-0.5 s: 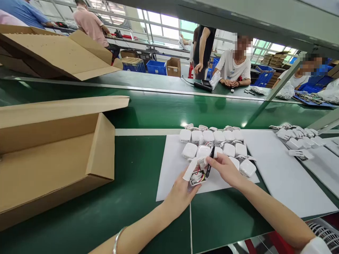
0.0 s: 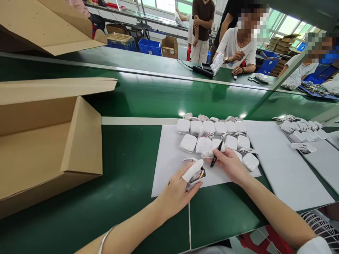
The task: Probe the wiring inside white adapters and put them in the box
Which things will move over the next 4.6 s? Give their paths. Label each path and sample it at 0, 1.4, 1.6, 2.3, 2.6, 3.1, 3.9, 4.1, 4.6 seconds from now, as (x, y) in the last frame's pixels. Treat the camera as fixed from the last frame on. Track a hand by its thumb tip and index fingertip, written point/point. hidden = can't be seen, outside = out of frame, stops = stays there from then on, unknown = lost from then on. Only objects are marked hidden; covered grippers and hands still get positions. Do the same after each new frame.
black tweezers: (217, 154) (212, 163) (212, 159) (213, 157) (220, 158) (225, 165) (219, 169) (217, 165) (242, 175)
left hand: (199, 181)/(202, 162) (198, 182)/(204, 164) (200, 182)/(205, 168) (200, 182)/(204, 176) (201, 181)/(204, 176) (201, 181)/(206, 172) (200, 179)/(205, 176) (201, 181)/(205, 179) (203, 182)/(208, 178)
right hand: (214, 150)/(209, 154) (200, 175)/(203, 166) (202, 174)/(204, 166) (204, 170)/(207, 165) (221, 150)/(216, 157) (221, 166)/(221, 162) (216, 166)/(214, 166) (213, 165)/(212, 168) (229, 170)/(227, 168)

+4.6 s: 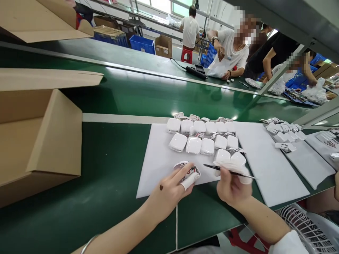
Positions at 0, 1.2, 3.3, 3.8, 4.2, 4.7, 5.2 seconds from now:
black tweezers: (227, 171) (213, 165) (206, 165) (207, 162) (209, 162) (203, 164) (210, 164)
right hand: (215, 168)/(214, 165) (211, 163)/(208, 165) (207, 167)/(205, 172) (209, 160)/(212, 172) (208, 162)/(208, 170) (201, 161)/(207, 177) (207, 161)/(212, 176)

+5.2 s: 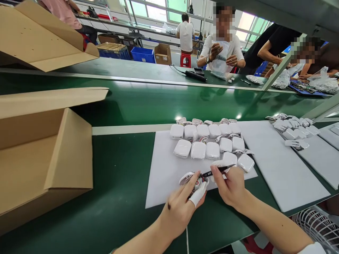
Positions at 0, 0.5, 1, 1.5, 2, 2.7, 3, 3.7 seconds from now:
left hand: (201, 190)/(204, 186) (200, 191)/(204, 187) (197, 191)/(202, 182) (199, 190)/(202, 178) (198, 190)/(201, 179) (198, 190)/(202, 181) (199, 191)/(202, 180) (199, 189)/(198, 175)
right hand: (212, 168)/(219, 183) (207, 170)/(211, 184) (218, 171)/(212, 178) (212, 173)/(210, 180) (214, 174)/(211, 183) (208, 170)/(213, 186) (212, 166)/(217, 180) (209, 172)/(212, 185)

